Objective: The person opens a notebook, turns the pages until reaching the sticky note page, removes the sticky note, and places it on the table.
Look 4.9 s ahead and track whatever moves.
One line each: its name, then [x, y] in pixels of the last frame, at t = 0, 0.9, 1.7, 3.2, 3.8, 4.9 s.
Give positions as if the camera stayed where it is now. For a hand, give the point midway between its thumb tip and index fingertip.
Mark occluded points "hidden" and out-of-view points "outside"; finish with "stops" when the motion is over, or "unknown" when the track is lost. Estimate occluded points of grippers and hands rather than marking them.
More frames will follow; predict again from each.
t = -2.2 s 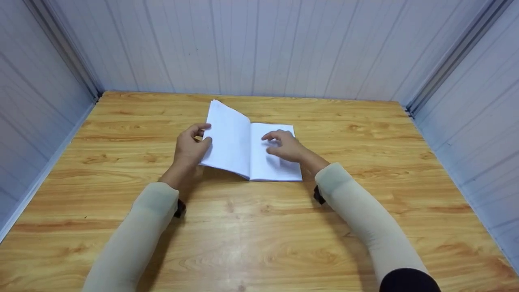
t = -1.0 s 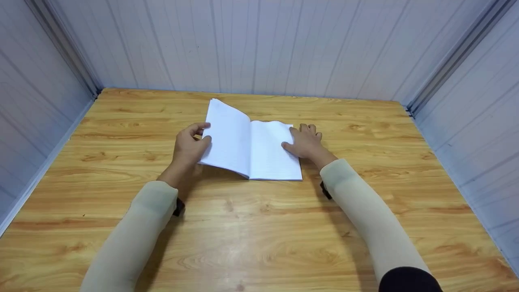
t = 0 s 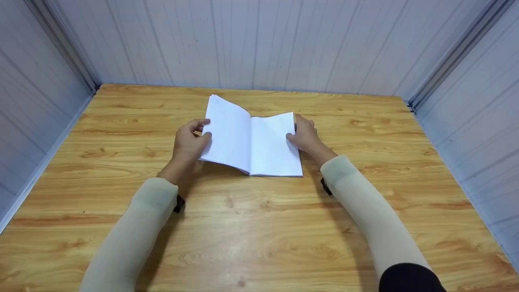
right hand: [286, 125] [270, 121] [246, 137] [282, 130] [282, 130] [285, 120]

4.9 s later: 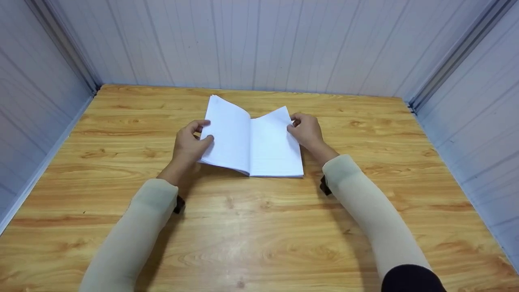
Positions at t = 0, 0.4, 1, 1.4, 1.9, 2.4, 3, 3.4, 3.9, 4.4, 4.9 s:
right hand: [285, 121] [265, 129] [249, 146] [256, 144] [283, 128] [285, 131] [283, 131] [282, 126] [287, 119] [264, 125] [250, 141]

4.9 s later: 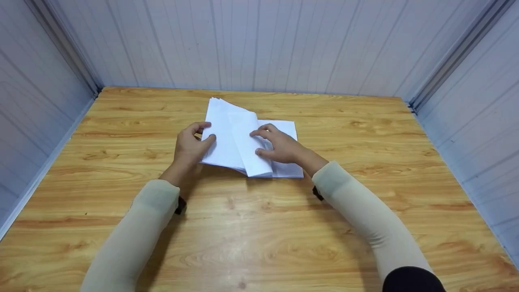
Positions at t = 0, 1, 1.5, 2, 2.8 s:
right hand: [250, 141] [276, 132] stops

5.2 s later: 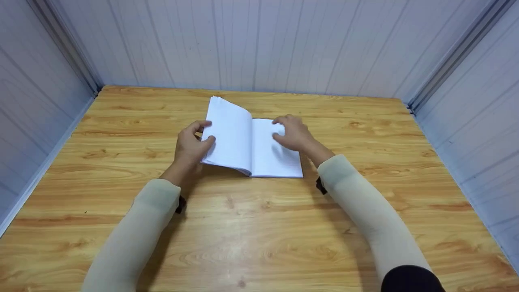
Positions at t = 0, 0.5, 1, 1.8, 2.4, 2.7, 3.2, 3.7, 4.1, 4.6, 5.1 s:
left hand: [210, 129] [210, 130] [209, 130] [210, 129] [210, 130] [210, 129] [213, 128] [212, 131] [204, 134] [237, 141] [241, 152]
right hand: [270, 128] [291, 129] [286, 130] [286, 126] [275, 119] [259, 133] [242, 142] [241, 141] [263, 143] stops

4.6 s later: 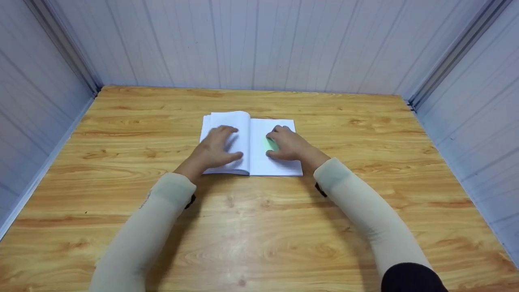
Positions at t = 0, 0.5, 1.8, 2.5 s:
green sticky note: [272, 144] [269, 143] [267, 131] [275, 125]
left hand: [236, 140] [240, 151] unknown
right hand: [264, 144] [264, 144] [269, 131] [276, 122]

